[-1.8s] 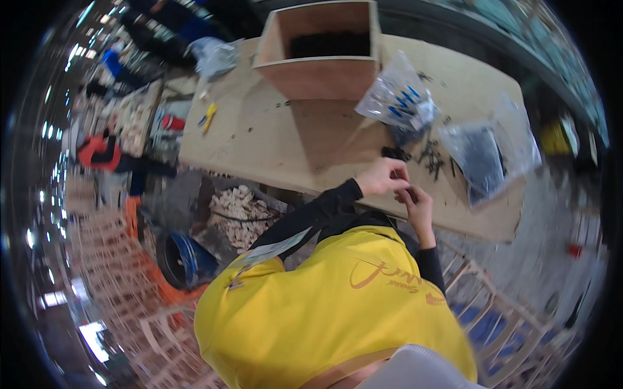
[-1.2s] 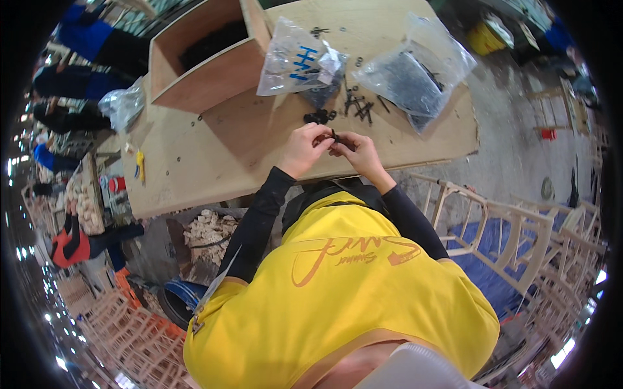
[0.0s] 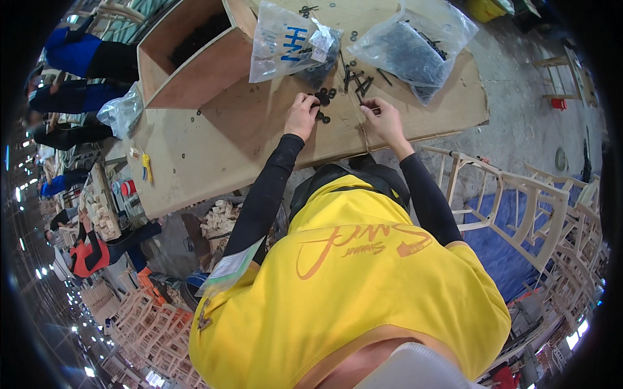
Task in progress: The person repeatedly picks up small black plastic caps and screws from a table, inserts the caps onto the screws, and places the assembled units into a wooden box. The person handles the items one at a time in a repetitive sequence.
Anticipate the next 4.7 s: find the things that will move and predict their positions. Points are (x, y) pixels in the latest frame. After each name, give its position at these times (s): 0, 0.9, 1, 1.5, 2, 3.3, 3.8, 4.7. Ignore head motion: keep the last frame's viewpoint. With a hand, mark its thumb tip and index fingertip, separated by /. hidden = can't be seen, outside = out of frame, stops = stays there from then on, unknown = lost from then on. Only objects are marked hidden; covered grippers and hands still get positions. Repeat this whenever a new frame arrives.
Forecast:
black screw: (360, 99) (335, 112) (335, 112) (333, 111) hidden hidden hidden hidden
small black ring cap: (315, 103) (325, 107) (327, 108) (333, 111) hidden hidden hidden hidden
black screw: hidden hidden hidden hidden (364, 83) (342, 107) (350, 109) (338, 106)
left hand: (317, 107)/(316, 100) (324, 105)/(323, 105) (326, 106)/(324, 106) (332, 116)/(329, 113) (200, 23)/(191, 20) (344, 113)/(344, 108) (344, 114)/(345, 106) (334, 107)/(334, 99)
right hand: (363, 108)/(366, 104) (338, 117)/(338, 110) (337, 118)/(338, 111) (338, 119)/(338, 111) (366, 87)/(372, 79) (348, 98)/(335, 95) (351, 101)/(337, 100) (346, 106)/(338, 107)

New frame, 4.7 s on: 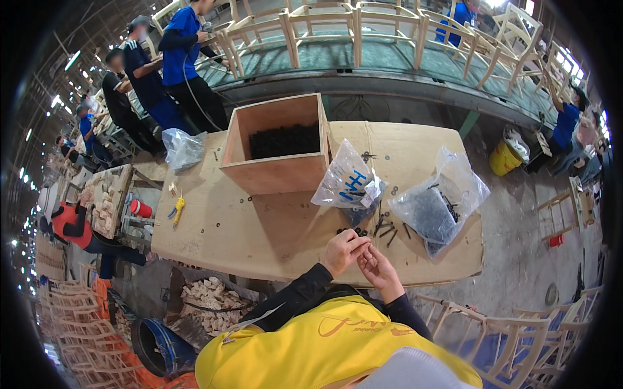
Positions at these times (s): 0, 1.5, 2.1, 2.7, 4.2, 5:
black screw: (367, 245) (346, 217) hidden hidden hidden hidden
black screw: hidden (397, 232) (396, 239) (397, 240) (377, 251) (365, 214)
left hand: (365, 246)/(367, 240) (341, 211)/(348, 209) (331, 50)/(321, 42) (360, 39)/(356, 39) (372, 251)/(374, 248) (366, 215)/(363, 217)
right hand: (372, 246)/(365, 246) (393, 232)/(398, 228) (393, 236)/(397, 232) (395, 236)/(398, 235) (380, 242)/(378, 236) (384, 238)/(372, 237)

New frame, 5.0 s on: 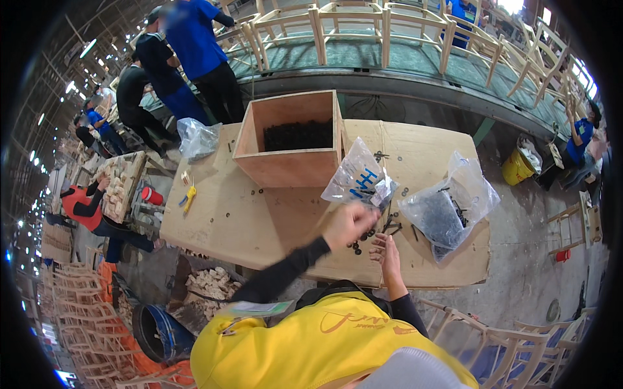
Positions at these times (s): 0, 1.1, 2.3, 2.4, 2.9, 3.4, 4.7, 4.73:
black screw: hidden hidden (393, 230) (393, 230) (398, 238) (385, 226) (300, 103) (300, 103)
small black ring cap: hidden hidden (367, 244) (365, 245) (356, 241) (383, 222) (300, 103) (300, 103)
left hand: (375, 213)/(372, 216) (323, 98)/(317, 97) (364, 245)/(367, 242) (362, 245)/(365, 243) (353, 240)/(355, 238) (378, 223)/(381, 219) (316, 131)/(315, 125) (316, 129)/(314, 122)
right hand: (392, 238)/(380, 236) (390, 246)/(392, 247) (397, 233)/(402, 230) (397, 236)/(402, 233) (399, 243)/(402, 240) (385, 234)/(385, 225) (381, 233)/(387, 224) (381, 231)/(388, 224)

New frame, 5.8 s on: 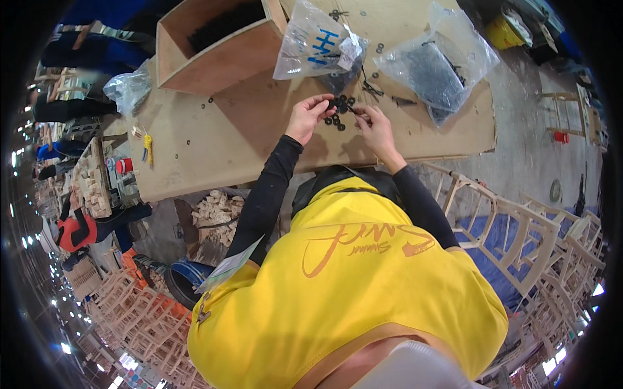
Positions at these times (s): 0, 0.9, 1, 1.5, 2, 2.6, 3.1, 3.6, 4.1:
black screw: (354, 112) (343, 115) (342, 119) (212, 3) hidden hidden hidden hidden hidden
small black ring cap: (331, 102) (342, 114) (342, 118) (212, 3) hidden hidden hidden hidden hidden
black screw: hidden hidden hidden (369, 87) (355, 102) (347, 115) (343, 115) hidden hidden
small black ring cap: hidden hidden hidden hidden (342, 99) (347, 114) (345, 115) hidden hidden
black screw: hidden hidden hidden hidden (374, 91) (374, 91) (374, 91) (374, 93) (346, 108)
left hand: (327, 103)/(331, 97) (337, 116)/(340, 110) (339, 117)/(341, 111) (210, 5)/outside (337, 102)/(339, 95) (345, 114)/(345, 107) (344, 118)/(345, 111) (256, 28)/(252, 17) (337, 99)/(337, 90)
right hand: (358, 117)/(355, 108) (348, 122)/(345, 115) (346, 123)/(344, 115) (372, 90)/(373, 83) (362, 102)/(357, 97) (355, 113)/(349, 114) (354, 114)/(345, 112) (375, 96)/(376, 90) (344, 111)/(345, 105)

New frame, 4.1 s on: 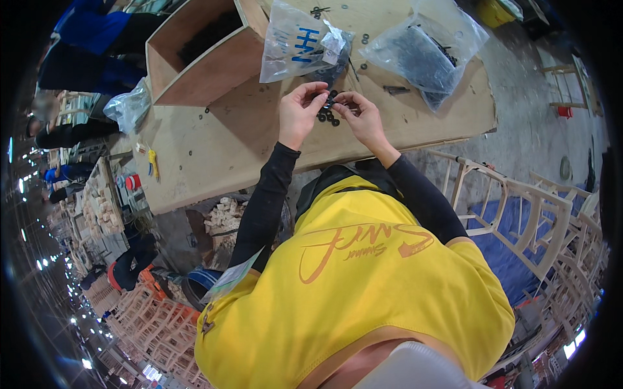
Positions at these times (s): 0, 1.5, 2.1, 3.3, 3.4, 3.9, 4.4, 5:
black screw: hidden (366, 102) (355, 117) (350, 107) (350, 109) (343, 110) hidden hidden
left hand: (325, 95)/(325, 85) (345, 111)/(346, 108) (349, 115)/(348, 110) (344, 103)/(346, 98) (343, 103)/(344, 98) (345, 109)/(343, 99) (252, 30)/(247, 25) (327, 116)/(324, 96)
right hand: (336, 106)/(336, 100) (371, 92)/(368, 96) (357, 106)/(350, 109) (360, 102)/(352, 103) (358, 103)/(350, 105) (354, 109)/(347, 110) (367, 106)/(358, 106) (375, 85)/(373, 82)

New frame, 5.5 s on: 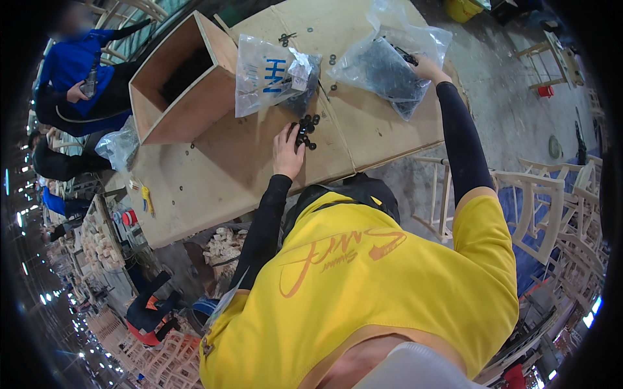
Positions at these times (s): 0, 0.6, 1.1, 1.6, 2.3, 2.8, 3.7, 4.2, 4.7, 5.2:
handful of black screws: hidden (390, 55) (398, 55) (396, 53) (420, 48) (418, 29) (335, 99) stops
black screw: hidden hidden hidden hidden hidden hidden hidden (364, 112) (365, 113) (347, 117)
left hand: (303, 145)/(297, 126) (301, 147)/(296, 127) (305, 144)/(300, 124) (303, 145)/(298, 126) (304, 144)/(298, 125) (304, 145)/(298, 126) (304, 142)/(300, 129) (299, 133)/(296, 130) (288, 128)/(294, 126) (300, 130)/(302, 128)
right hand: (402, 64)/(411, 50) (394, 67)/(396, 54) (405, 61)/(411, 57) (401, 61)/(398, 55) (409, 46)/(417, 52) (425, 16)/(419, 20) (350, 86)/(347, 75) (357, 115)/(360, 106) (367, 106)/(374, 103) (353, 116)/(356, 112)

